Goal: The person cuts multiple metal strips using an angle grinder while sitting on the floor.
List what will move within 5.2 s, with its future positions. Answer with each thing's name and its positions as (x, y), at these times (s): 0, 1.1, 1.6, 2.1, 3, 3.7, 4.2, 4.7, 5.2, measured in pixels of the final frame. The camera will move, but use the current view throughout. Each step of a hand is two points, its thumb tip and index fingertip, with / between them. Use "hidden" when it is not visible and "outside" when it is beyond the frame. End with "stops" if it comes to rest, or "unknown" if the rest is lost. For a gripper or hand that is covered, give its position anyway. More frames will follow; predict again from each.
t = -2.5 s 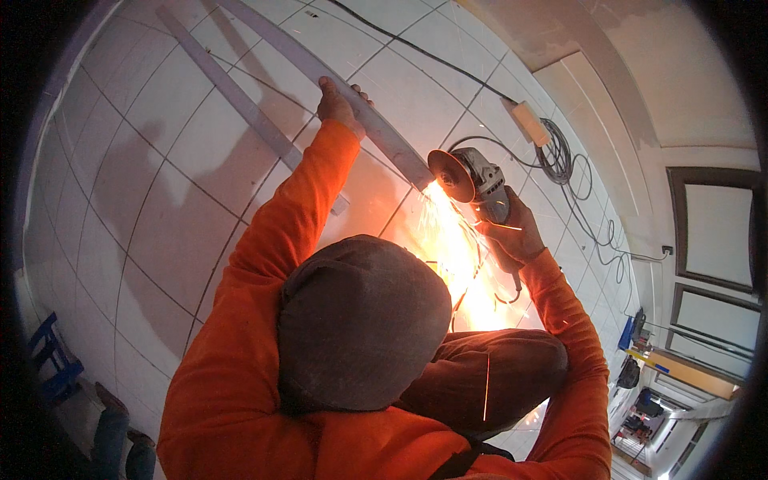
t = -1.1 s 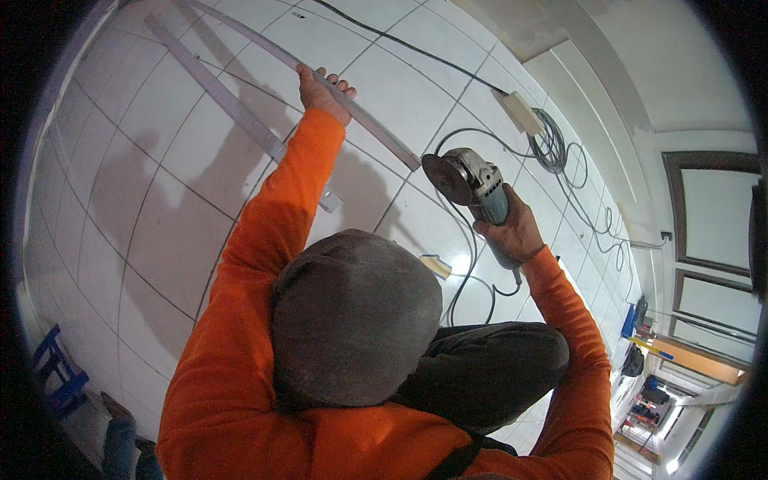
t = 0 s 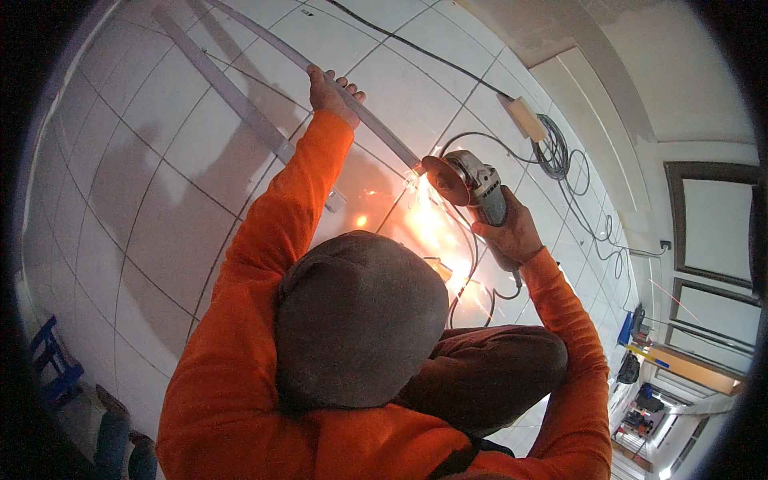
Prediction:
angle grinder: (479, 190) (503, 182) (512, 177) (525, 173) (548, 172) (542, 180) (528, 180) (527, 185) (492, 192)
long grey metal strip: (322, 77) (311, 83) outside hidden (252, 28) (256, 76) (272, 93) (315, 88) (317, 72)
left hand: (307, 68)/(334, 70) (296, 83)/(321, 78) outside unknown
right hand: (475, 226)/(487, 193) (491, 216)/(502, 185) (499, 209)/(514, 181) (510, 205)/(519, 180) (528, 204)/(538, 182) (529, 209)/(536, 189) (515, 210)/(523, 185) (513, 220)/(522, 189) (485, 231)/(493, 193)

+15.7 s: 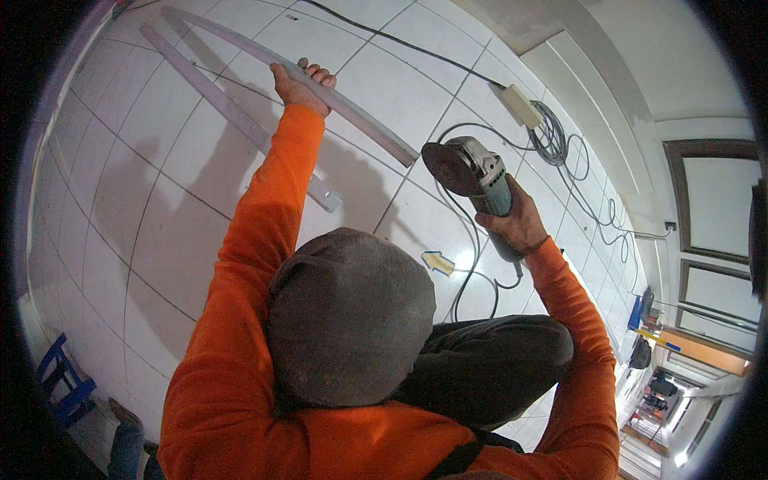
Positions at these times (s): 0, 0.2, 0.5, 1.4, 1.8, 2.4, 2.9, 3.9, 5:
angle grinder: (482, 179) (478, 178) (478, 180) (473, 180) (472, 177) (468, 176) (512, 191) (501, 198) (496, 202)
long grey metal strip: (298, 74) (295, 75) (296, 74) (296, 77) (297, 79) (297, 81) (310, 81) (321, 87) (321, 90)
left hand: (268, 65)/(304, 63) (268, 66)/(303, 63) (269, 66)/(304, 63) (270, 70)/(305, 67) (271, 72)/(306, 67) (273, 76)/(308, 70) (295, 71)/(320, 78) (307, 80)/(334, 86) (306, 83)/(336, 91)
right hand: (477, 219)/(485, 181) (475, 218)/(483, 181) (475, 219)/(484, 182) (471, 219)/(480, 181) (468, 215)/(478, 178) (467, 213)/(475, 175) (497, 223)/(513, 190) (486, 226)/(504, 204) (483, 232)/(499, 206)

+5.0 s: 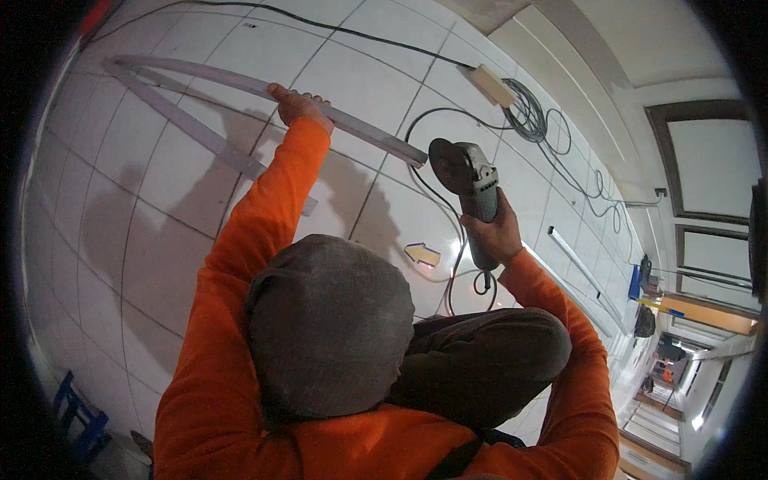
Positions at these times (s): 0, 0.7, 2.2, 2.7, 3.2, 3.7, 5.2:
angle grinder: (474, 187) (439, 186) (471, 186) (488, 219) (485, 217) (485, 215) (445, 199)
long grey metal strip: (284, 95) (272, 92) (286, 83) (333, 97) (330, 97) (332, 98) (291, 96)
left hand: (267, 90)/(299, 94) (252, 71)/(276, 84) (281, 69)/(291, 77) (325, 78)/(338, 88) (323, 79)/(337, 88) (324, 82)/(336, 90) (285, 79)/(292, 86)
right hand: (463, 220)/(478, 190) (446, 225)/(440, 181) (464, 225)/(468, 181) (470, 245)/(487, 226) (466, 243)/(485, 226) (465, 242)/(484, 222) (453, 233)/(448, 197)

